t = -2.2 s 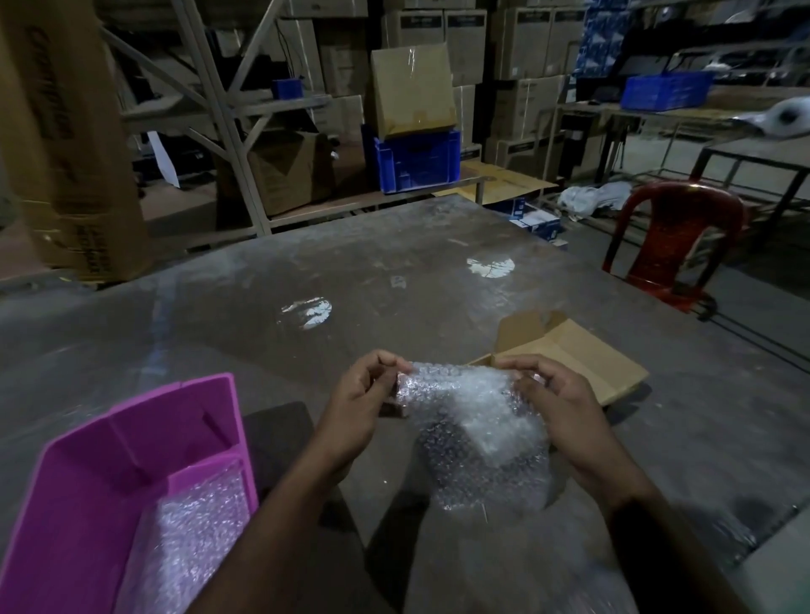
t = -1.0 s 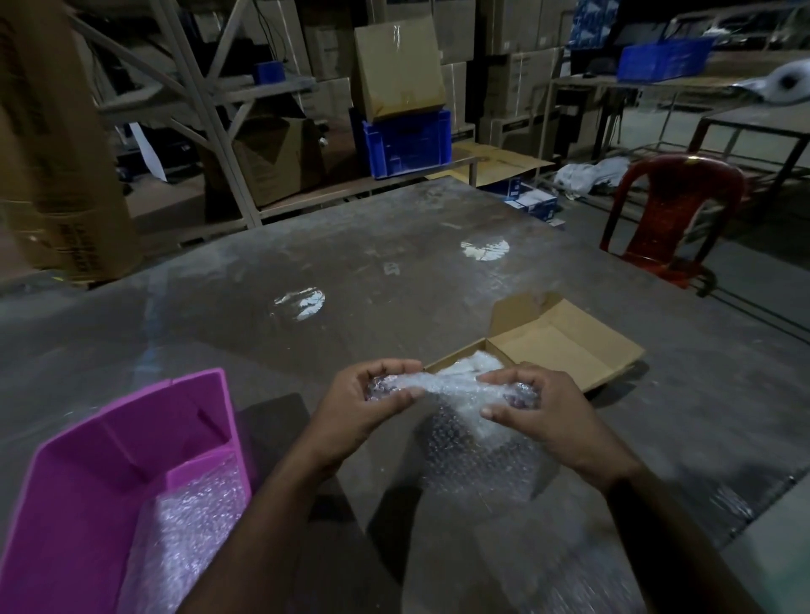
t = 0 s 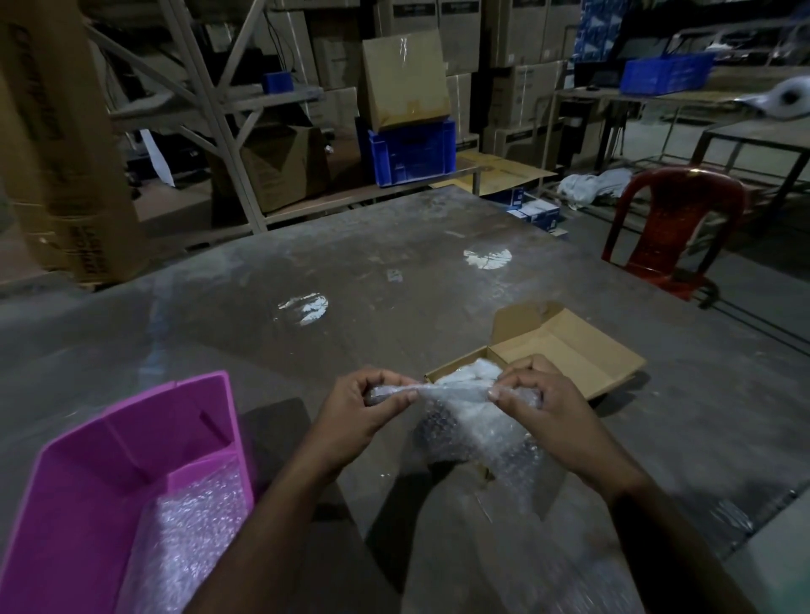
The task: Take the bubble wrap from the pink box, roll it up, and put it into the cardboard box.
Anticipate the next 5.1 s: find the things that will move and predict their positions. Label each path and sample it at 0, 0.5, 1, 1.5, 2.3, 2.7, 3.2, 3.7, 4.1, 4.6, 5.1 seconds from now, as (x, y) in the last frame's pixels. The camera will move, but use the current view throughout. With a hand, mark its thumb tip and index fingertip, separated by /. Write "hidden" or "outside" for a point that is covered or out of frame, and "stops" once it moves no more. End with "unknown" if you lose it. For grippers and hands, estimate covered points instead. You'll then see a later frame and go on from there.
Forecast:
small bubble wrap sheet: (466, 415) (464, 425) (457, 404) (452, 405) (453, 398) (452, 393) (479, 373) (470, 390) (460, 407) stops
left hand: (416, 394)/(415, 391) (392, 380)/(420, 385) (404, 381)/(413, 374) (427, 414)/(423, 393) (425, 405)/(424, 387) (408, 374)/(417, 373) (451, 363)/(451, 345) (453, 370)/(442, 367) (443, 376)/(432, 370) (437, 376)/(431, 361) (432, 371)/(432, 360)
right hand: (490, 392)/(491, 399) (486, 401)/(475, 388) (501, 388)/(477, 376) (486, 405)/(480, 391) (485, 411)/(476, 387) (499, 388)/(486, 375) (511, 383)/(507, 377) (499, 415)/(498, 399) (490, 434)/(478, 433) (491, 436)/(475, 437) (495, 434)/(487, 443)

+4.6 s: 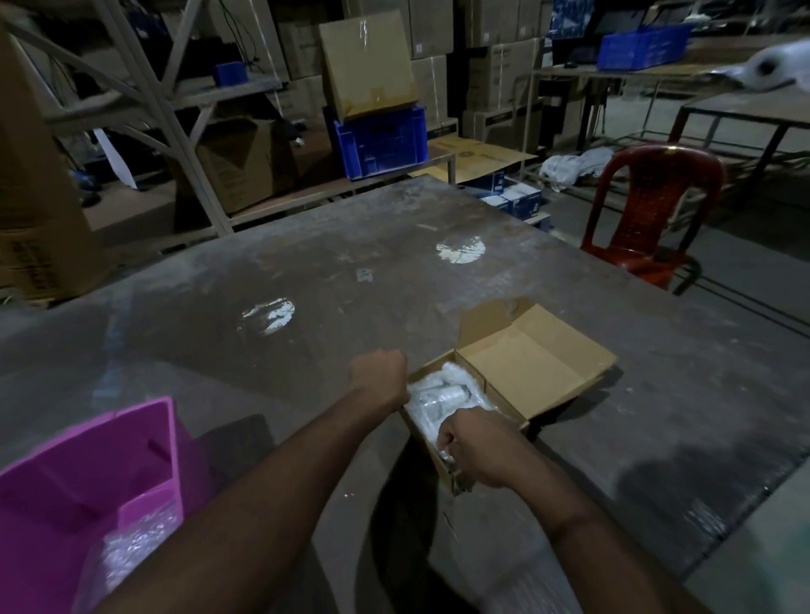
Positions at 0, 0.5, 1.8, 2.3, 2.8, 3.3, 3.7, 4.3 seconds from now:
left hand: (401, 386)/(395, 370) (397, 380)/(397, 367) (403, 369)/(395, 366) (404, 370)/(396, 368) (404, 374)/(397, 371) (399, 383)/(397, 380) (402, 389)/(404, 381) (374, 381)/(378, 376)
right hand: (455, 450)/(440, 451) (459, 447)/(452, 456) (467, 468)/(460, 455) (447, 437)/(431, 427) (449, 453)/(430, 448) (426, 371)/(420, 370) (447, 382)/(437, 386) (414, 379)/(395, 383)

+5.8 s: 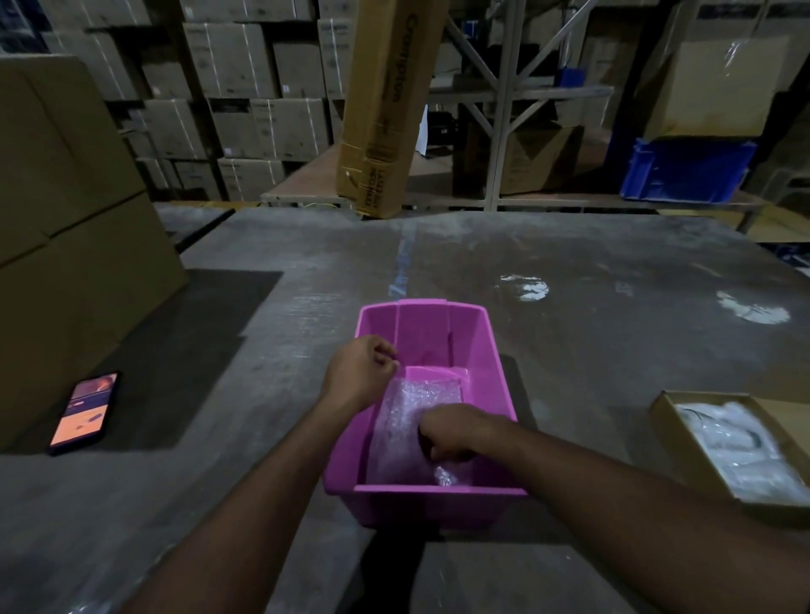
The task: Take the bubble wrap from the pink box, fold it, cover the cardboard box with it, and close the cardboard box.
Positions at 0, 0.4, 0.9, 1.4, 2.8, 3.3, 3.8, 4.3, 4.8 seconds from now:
large bubble wrap sheet: (415, 430) (421, 425) (428, 406) (452, 384) (450, 434) (450, 434) (450, 434) (434, 436) (434, 387)
left hand: (391, 363)/(394, 358) (404, 370)/(400, 361) (407, 380)/(409, 365) (383, 314)/(386, 329) (467, 342)/(464, 340) (530, 362)/(522, 362) (436, 369)/(427, 388) (419, 407)/(385, 409) (448, 348)/(439, 342)
right hand: (439, 456)/(435, 452) (436, 412)/(436, 421) (459, 348)/(454, 353) (506, 343)/(497, 342) (519, 397)/(498, 382) (656, 424)/(644, 419) (581, 418)/(575, 420) (455, 426)/(447, 428) (482, 374)/(474, 358)

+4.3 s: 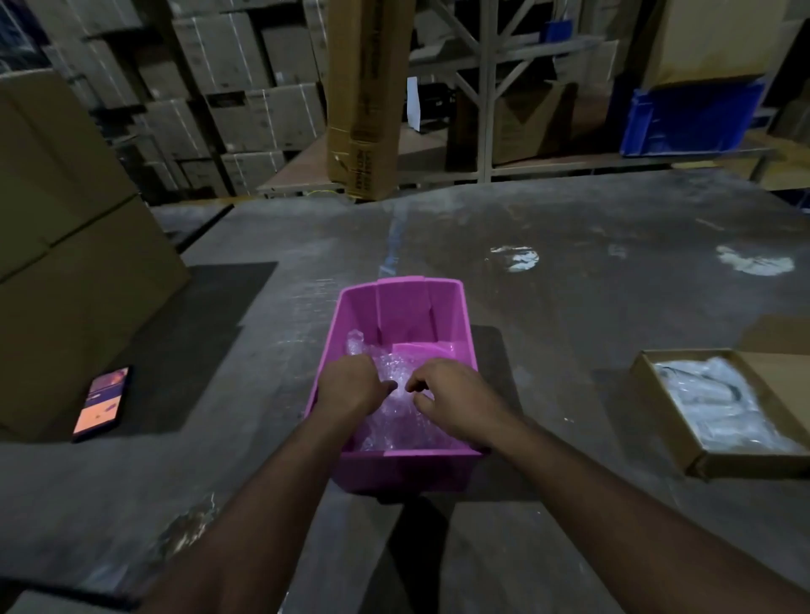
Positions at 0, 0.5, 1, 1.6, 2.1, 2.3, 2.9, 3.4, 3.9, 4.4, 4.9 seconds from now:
large bubble wrap sheet: (397, 405) (375, 357) (566, 279) (770, 360) outside (800, 342) (692, 379) (718, 336) (729, 356) (752, 346) (734, 310)
left hand: (394, 380)/(362, 383) (409, 321)/(400, 316) (521, 268)/(527, 219) (648, 299)/(629, 285) (649, 272)/(650, 311) (626, 263)/(646, 277) (697, 301)/(655, 297) (635, 315)/(588, 323) (608, 361)/(626, 308) (626, 302)/(630, 301) (594, 241)/(591, 243)
right hand: (420, 395)/(416, 398) (441, 344)/(435, 329) (602, 302)/(595, 299) outside/(801, 296) outside outside (704, 333)/(729, 256) (752, 302)/(731, 290) (809, 303)/(783, 287) (805, 304)/(792, 295) (792, 301)/(775, 289)

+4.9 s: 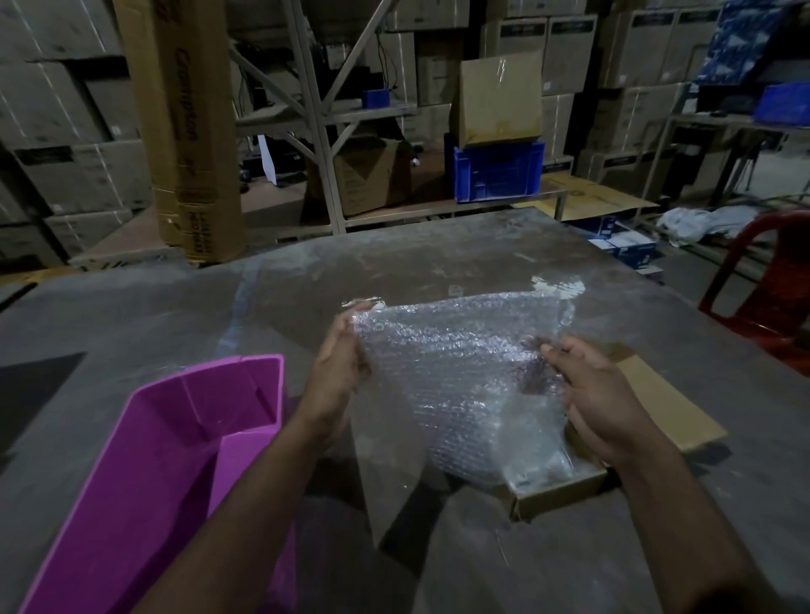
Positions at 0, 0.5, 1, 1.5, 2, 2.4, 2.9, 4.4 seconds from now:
large bubble wrap sheet: (466, 382) (478, 398) (463, 419) (471, 399) (505, 386) (541, 367) (534, 401) (555, 412)
left hand: (365, 314)/(378, 310) (435, 391)/(433, 362) (424, 371)/(413, 358) (427, 387)/(377, 314) (445, 384)/(441, 339) (465, 321)/(441, 323) (508, 367)/(514, 371) (540, 420)/(523, 375)
right hand: (541, 347)/(525, 339) (545, 344)/(536, 335) (536, 348)/(537, 346) (537, 376)/(539, 354) (559, 397)/(561, 369) (603, 397)/(618, 394) (562, 507)/(561, 459) (581, 411)/(576, 355)

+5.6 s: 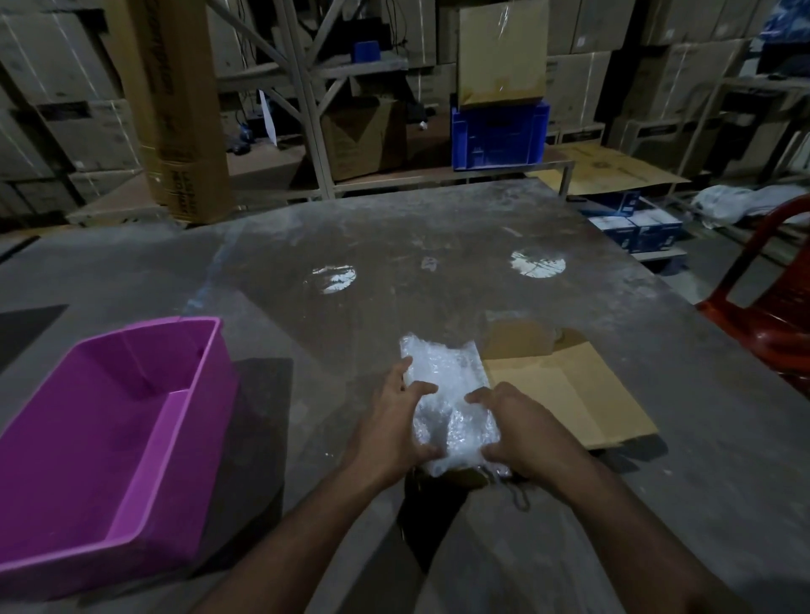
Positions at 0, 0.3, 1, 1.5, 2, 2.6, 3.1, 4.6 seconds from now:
left hand: (445, 450)/(438, 383) (438, 444)/(442, 383) (455, 458)/(471, 447) (451, 457)/(448, 454) (455, 450)/(457, 447) (428, 372)/(413, 357) (418, 365)/(412, 361) (438, 400)/(426, 372)
right hand: (483, 449)/(465, 392) (484, 447)/(470, 384) (498, 472)/(479, 473) (508, 459)/(489, 454) (510, 446)/(484, 434) (465, 391)/(453, 359) (470, 390)/(438, 368) (443, 418)/(450, 379)

